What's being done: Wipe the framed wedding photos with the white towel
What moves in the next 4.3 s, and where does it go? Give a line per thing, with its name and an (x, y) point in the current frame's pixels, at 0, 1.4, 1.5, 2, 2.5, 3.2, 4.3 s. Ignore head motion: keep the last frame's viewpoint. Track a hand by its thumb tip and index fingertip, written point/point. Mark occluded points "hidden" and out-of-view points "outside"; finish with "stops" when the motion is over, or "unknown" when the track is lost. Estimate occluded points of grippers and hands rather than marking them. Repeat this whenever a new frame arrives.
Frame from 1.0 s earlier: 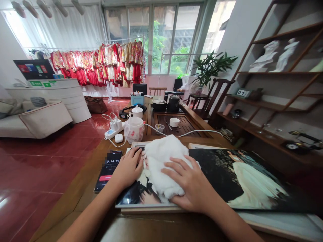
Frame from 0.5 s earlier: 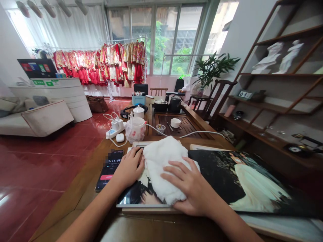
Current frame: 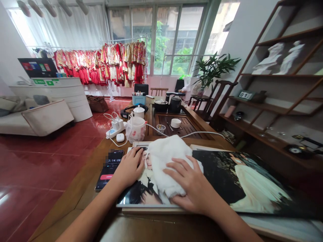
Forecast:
white towel: (172, 163) (170, 166) (165, 170) (176, 160) (180, 158) (178, 158) (166, 168)
right hand: (172, 194)/(163, 174) (172, 196)/(162, 176) (173, 204)/(160, 183) (174, 189)/(165, 171) (174, 183)/(168, 166) (173, 183)/(167, 166) (171, 201)/(161, 179)

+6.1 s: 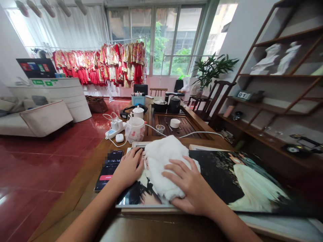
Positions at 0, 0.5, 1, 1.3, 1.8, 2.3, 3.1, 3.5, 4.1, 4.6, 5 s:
white towel: (169, 165) (174, 160) (170, 162) (173, 161) (169, 164) (168, 162) (271, 170) (259, 170) (252, 171) stops
black wedding photo panel with white gown: (242, 180) (242, 180) (242, 180) (242, 180) (242, 180) (242, 180) (242, 180) (242, 180) (240, 190) (244, 188) (238, 186)
right hand: (172, 196)/(162, 177) (171, 187)/(164, 169) (171, 194)/(163, 173) (171, 191)/(163, 171) (170, 195)/(162, 173) (175, 187)/(163, 171) (318, 193)/(312, 171) (292, 169)/(283, 163) (274, 173)/(271, 169) unknown

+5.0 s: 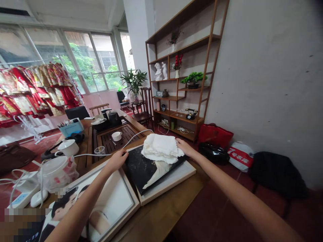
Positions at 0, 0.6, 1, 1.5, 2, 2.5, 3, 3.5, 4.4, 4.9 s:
white towel: (161, 148) (158, 141) (132, 150) (109, 170) (107, 177) (105, 182) (105, 181) (103, 184) (106, 186) (99, 202)
black wedding photo panel with white gown: (154, 166) (149, 160) (119, 177) (90, 208) (85, 213) (82, 215) (75, 217) (61, 227) stops
left hand: (128, 154)/(129, 156) (124, 148)/(123, 152) (91, 164)/(91, 169) (57, 194)/(58, 202) (60, 194)/(63, 196) (62, 193)/(65, 193) (64, 197)/(65, 189) (70, 203)/(75, 189) (70, 205)/(74, 189) unknown
right hand: (171, 143)/(171, 141) (169, 136)/(169, 134) (147, 142)/(147, 140) (125, 157)/(126, 154) (122, 162)/(124, 159) (124, 167)/(126, 166) (118, 162)/(117, 153) (96, 192)/(86, 175) (107, 199)/(90, 181) (103, 218)/(77, 204)

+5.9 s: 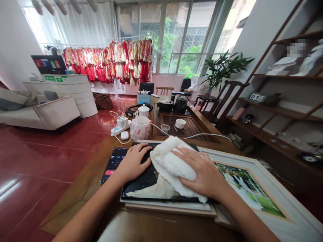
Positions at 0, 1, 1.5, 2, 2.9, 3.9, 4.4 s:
white towel: (177, 165) (184, 159) (175, 168) (176, 167) (177, 168) (183, 163) (186, 162)
right hand: (182, 175)/(173, 152) (185, 166)/(182, 145) (180, 181)/(169, 155) (181, 180)/(171, 155) (183, 179)/(173, 154) (184, 176)/(180, 152) (187, 175)/(183, 151)

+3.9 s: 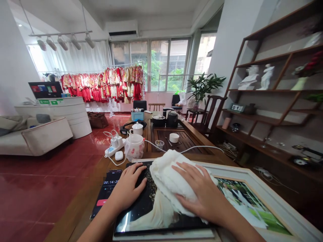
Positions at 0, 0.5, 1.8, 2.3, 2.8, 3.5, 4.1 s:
white towel: (178, 181) (180, 180) (164, 195) (164, 195) (170, 192) (166, 192) (176, 180)
right hand: (179, 196)/(172, 169) (182, 194)/(175, 168) (177, 218)/(162, 183) (177, 219)/(163, 185) (182, 222)/(164, 184) (183, 217)/(164, 181) (184, 196)/(173, 169)

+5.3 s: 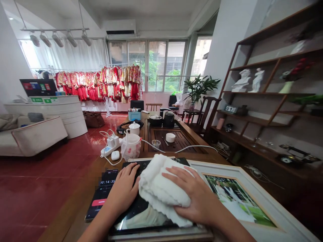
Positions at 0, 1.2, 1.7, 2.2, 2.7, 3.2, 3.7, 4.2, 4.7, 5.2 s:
white towel: (167, 187) (168, 182) (175, 175) (165, 191) (164, 190) (176, 175) (172, 179) (164, 192) (164, 189) (174, 174)
right hand: (179, 210)/(162, 178) (177, 198)/(166, 173) (178, 188)/(172, 166) (178, 206)/(163, 178) (178, 207)/(163, 179) (179, 188)/(174, 166) (178, 193)/(170, 169) (180, 207)/(164, 179) (175, 208)/(162, 181) (178, 187)/(173, 165)

